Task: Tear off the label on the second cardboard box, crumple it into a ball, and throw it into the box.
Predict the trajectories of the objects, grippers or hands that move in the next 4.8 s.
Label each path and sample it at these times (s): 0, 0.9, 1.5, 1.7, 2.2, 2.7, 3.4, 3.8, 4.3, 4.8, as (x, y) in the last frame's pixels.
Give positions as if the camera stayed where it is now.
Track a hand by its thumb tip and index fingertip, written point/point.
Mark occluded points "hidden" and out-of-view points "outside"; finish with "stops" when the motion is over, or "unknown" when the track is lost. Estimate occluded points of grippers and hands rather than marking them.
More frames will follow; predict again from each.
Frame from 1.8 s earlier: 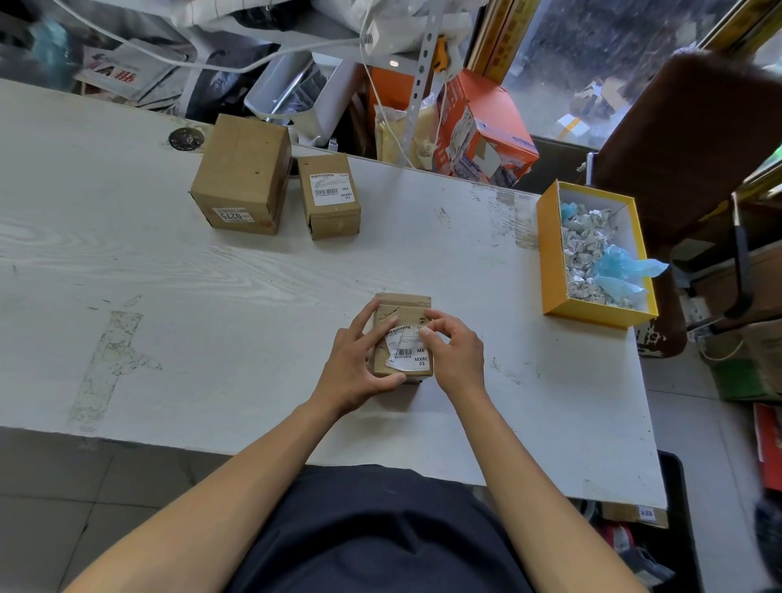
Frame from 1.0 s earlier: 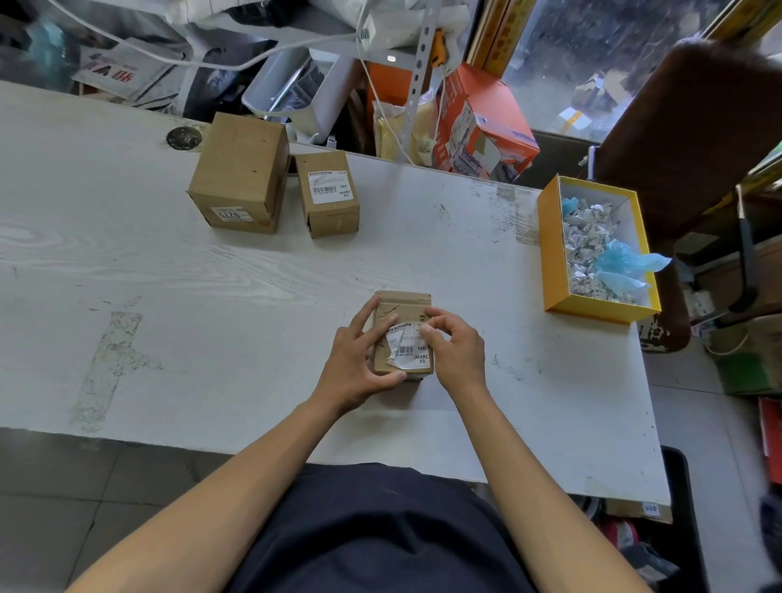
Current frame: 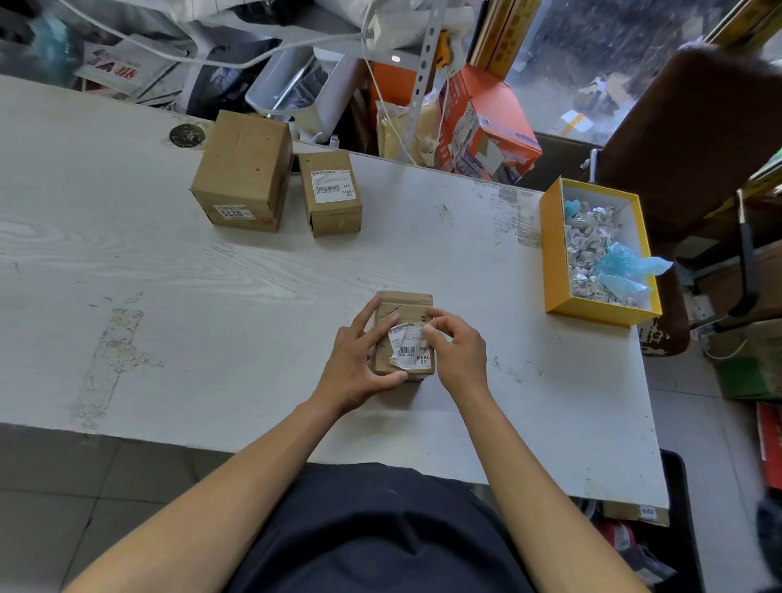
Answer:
white barcode label: (409, 346) (410, 347) (411, 346) (412, 346) (412, 340) (418, 315) (394, 252) (412, 234) (414, 240) (423, 262)
left hand: (406, 377)/(399, 316) (407, 377)/(398, 316) (406, 377)/(399, 315) (406, 376)/(398, 316) (407, 378)/(398, 316) (407, 374)/(395, 308) (390, 372)/(388, 281) (402, 300)/(398, 283) (399, 295)/(390, 289) (411, 350)/(404, 295)
right hand: (426, 328)/(424, 336) (427, 328)/(423, 336) (427, 327)/(424, 336) (426, 327)/(424, 335) (428, 325)/(427, 333) (438, 307)/(437, 306) (380, 369)/(405, 263) (395, 295)/(426, 241) (397, 295)/(428, 248) (402, 358)/(439, 271)

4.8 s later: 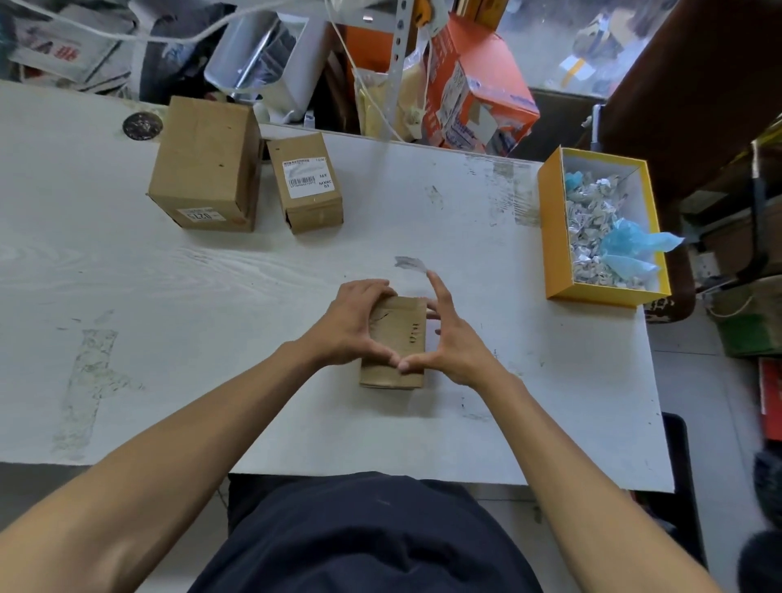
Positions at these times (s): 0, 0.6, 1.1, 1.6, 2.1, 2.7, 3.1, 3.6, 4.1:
white barcode label: (411, 263) (415, 274) (422, 243) (426, 268) (389, 247) (436, 258) (586, 246) (605, 225) (666, 195)
left hand: (403, 360)/(394, 295) (402, 385)/(394, 290) (407, 303)/(398, 294) (373, 355)/(353, 288) (355, 240)/(353, 179) (423, 237)/(413, 230) (595, 242)/(585, 234) (623, 209)/(602, 212) (674, 191)/(649, 186)
right hand: (394, 369)/(430, 271) (399, 383)/(435, 279) (406, 295)/(436, 251) (405, 320)/(440, 271) (399, 221)/(401, 224) (459, 239)/(461, 242) (596, 246)/(624, 236) (616, 227)/(627, 211) (666, 188)/(674, 188)

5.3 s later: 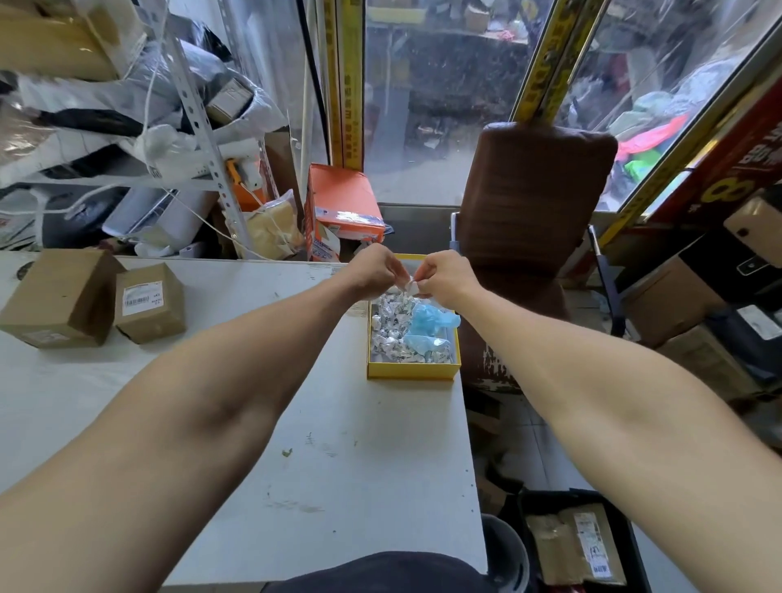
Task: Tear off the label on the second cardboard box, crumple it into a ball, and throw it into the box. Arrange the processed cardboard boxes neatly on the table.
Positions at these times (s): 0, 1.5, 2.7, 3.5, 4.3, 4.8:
small brown cardboard box with black marks: hidden hidden hidden hidden (185, 445) (197, 395)
left hand: (398, 284)/(402, 282) (410, 307)/(401, 305) (412, 318)/(398, 306) (335, 377)/(331, 324) (139, 499)/(135, 445) (145, 430)/(164, 376)
right hand: (414, 285)/(414, 281) (431, 312)/(424, 289) (428, 314)/(421, 296) (358, 360)/(360, 338) (179, 485)/(198, 436) (174, 438)/(190, 387)

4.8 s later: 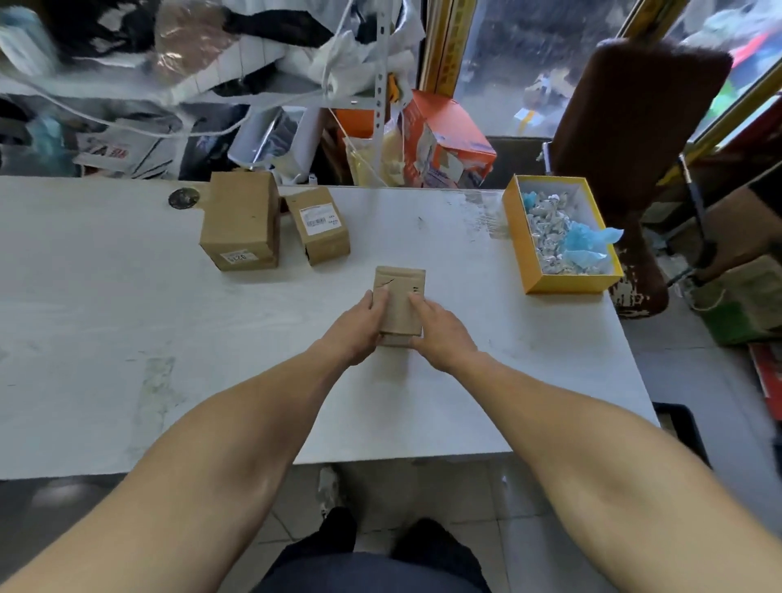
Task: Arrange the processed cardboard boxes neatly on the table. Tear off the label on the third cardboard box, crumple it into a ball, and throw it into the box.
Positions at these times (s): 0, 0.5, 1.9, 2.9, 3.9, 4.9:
small brown cardboard box with black marks: (398, 306) (383, 216) (388, 212) stops
small brown cardboard box with white label: (319, 225) (319, 225) (320, 223) (320, 360) stops
left hand: (378, 332)/(385, 285) (370, 237)/(366, 195) (309, 245)/(309, 205) (315, 402)/(311, 354) (313, 378)/(309, 336) (309, 377)/(306, 334)
right hand: (411, 336)/(412, 294) (398, 228)/(396, 200) (340, 240)/(331, 203) (320, 399)/(335, 359) (340, 346)/(341, 350) (341, 341)/(343, 343)

